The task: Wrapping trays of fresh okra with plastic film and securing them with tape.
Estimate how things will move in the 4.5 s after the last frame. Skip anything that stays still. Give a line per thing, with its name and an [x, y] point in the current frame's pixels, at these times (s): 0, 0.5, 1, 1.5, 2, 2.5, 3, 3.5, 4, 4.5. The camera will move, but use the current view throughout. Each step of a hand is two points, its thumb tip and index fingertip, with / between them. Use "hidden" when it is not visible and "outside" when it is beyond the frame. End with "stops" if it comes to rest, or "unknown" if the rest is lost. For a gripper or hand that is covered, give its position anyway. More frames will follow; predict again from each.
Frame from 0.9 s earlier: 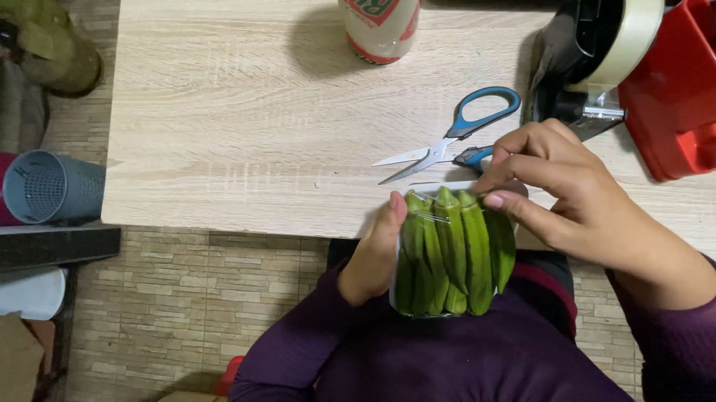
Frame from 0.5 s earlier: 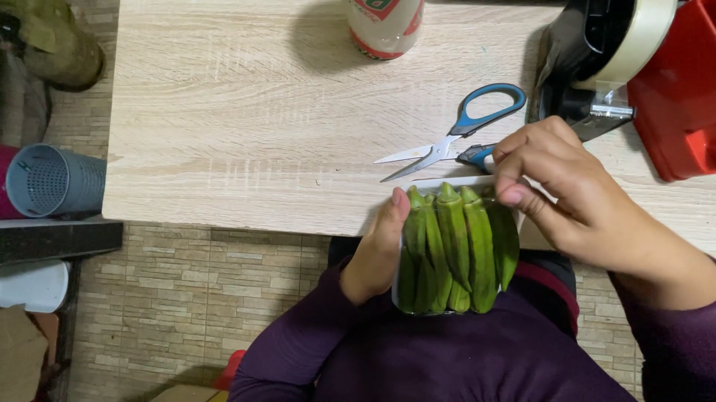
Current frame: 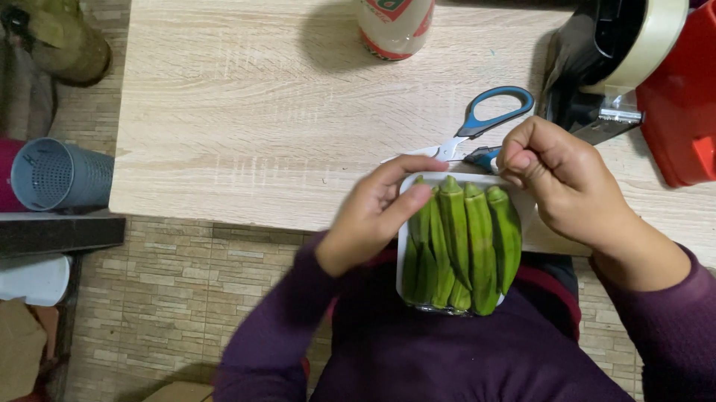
white tray of okra in plastic film: [459, 243] [456, 243] [459, 243] [457, 249] [462, 261] [458, 260] [363, 199] [380, 146] [472, 245] [467, 248]
blue-handled scissors: [461, 144] [461, 144] [461, 144] [461, 144] [461, 144] [461, 144] [466, 136] [469, 84] stops
left hand: [429, 189]/[440, 166] [436, 182]/[426, 185] [425, 157]/[417, 168] [411, 159]/[409, 171] [422, 195]/[423, 202] [414, 207]/[441, 208] [255, 172]/[297, 144] [279, 186]/[291, 153] [341, 235]/[348, 238] [452, 194]/[450, 191]
right hand: [511, 152]/[513, 172] [500, 151]/[501, 168] [528, 149]/[513, 155] [480, 154]/[489, 171] [492, 175]/[483, 182] [528, 190]/[475, 203] [446, 156]/[453, 159] [472, 154]/[440, 142] [490, 163]/[479, 190] [470, 176]/[446, 193]

